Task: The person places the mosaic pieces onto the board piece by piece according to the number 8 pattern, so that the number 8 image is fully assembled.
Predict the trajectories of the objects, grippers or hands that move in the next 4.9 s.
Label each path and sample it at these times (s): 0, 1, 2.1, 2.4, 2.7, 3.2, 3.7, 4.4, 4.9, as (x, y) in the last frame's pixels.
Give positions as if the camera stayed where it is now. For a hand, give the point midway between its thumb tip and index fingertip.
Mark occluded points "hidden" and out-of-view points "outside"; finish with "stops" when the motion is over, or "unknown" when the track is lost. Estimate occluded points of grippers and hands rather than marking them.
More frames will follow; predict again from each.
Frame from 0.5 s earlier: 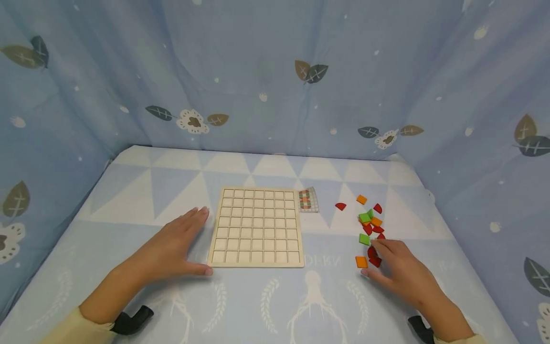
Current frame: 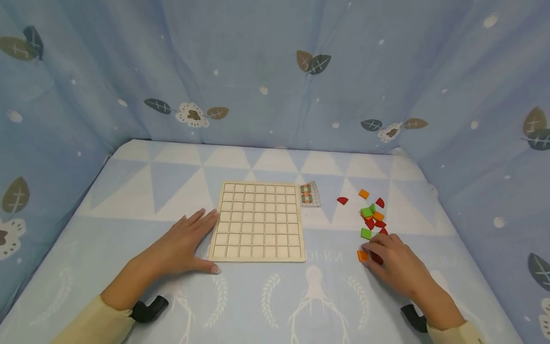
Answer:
orange square tile: (363, 256) (359, 250) (278, 189) (265, 184) (260, 185) stops
right hand: (362, 258) (356, 254) (277, 187) (264, 183) (259, 183) (259, 185) (265, 193) (337, 209) (366, 209)

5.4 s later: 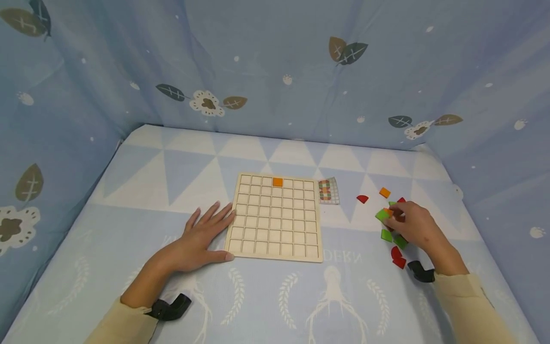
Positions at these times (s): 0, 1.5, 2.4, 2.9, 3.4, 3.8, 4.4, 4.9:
red quarter-circle tile: hidden (376, 208) (288, 181) stops
right hand: (385, 218) (376, 211) (287, 179) (285, 181) (293, 189) (342, 198) (381, 210) (381, 210)

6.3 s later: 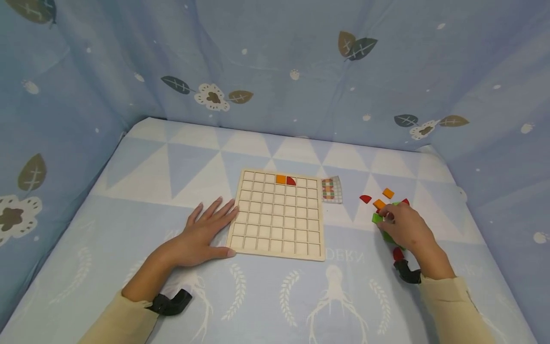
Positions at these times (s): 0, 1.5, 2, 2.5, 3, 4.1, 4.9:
green square tile: (377, 219) (293, 187) stops
right hand: (378, 223) (292, 186) (291, 188) (290, 189) (298, 198) (398, 260) (396, 266)

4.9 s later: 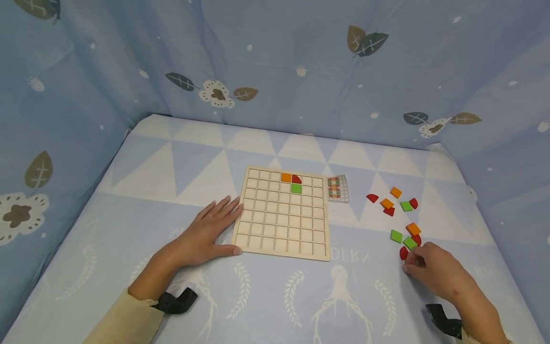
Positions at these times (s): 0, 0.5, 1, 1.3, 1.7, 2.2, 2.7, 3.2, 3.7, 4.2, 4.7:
red quarter-circle tile: (407, 263) (388, 250) (339, 219) (310, 202) (295, 198) stops
right hand: (403, 268) (390, 252) (342, 220) (314, 202) (298, 196) (299, 197) (294, 196) (293, 199) (291, 200) (309, 206) (354, 215)

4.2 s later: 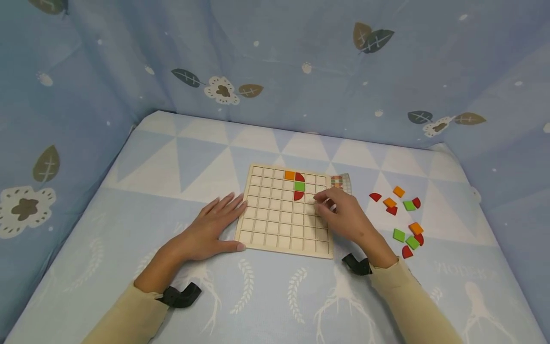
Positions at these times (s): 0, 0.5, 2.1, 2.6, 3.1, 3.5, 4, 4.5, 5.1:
orange square tile: (416, 228) (416, 228) (420, 230) (421, 232) (418, 234) (415, 234) (369, 213) (299, 193) (288, 194)
right hand: (313, 203) (358, 213) (416, 233) (416, 235) (417, 239) (416, 238) (367, 217) (296, 196) (284, 195)

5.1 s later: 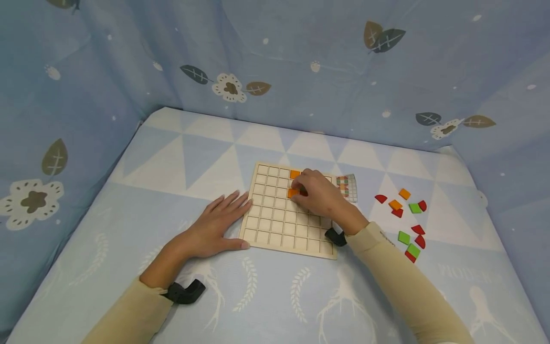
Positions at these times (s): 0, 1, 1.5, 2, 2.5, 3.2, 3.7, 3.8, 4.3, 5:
red quarter-circle tile: (410, 256) (410, 256) (410, 256) (410, 256) (411, 255) (407, 254) (379, 234) (369, 228) (309, 196) (281, 190)
right hand: (290, 194) (336, 207) (386, 228) (400, 240) (411, 260) (406, 261) (377, 241) (367, 235) (309, 200) (281, 194)

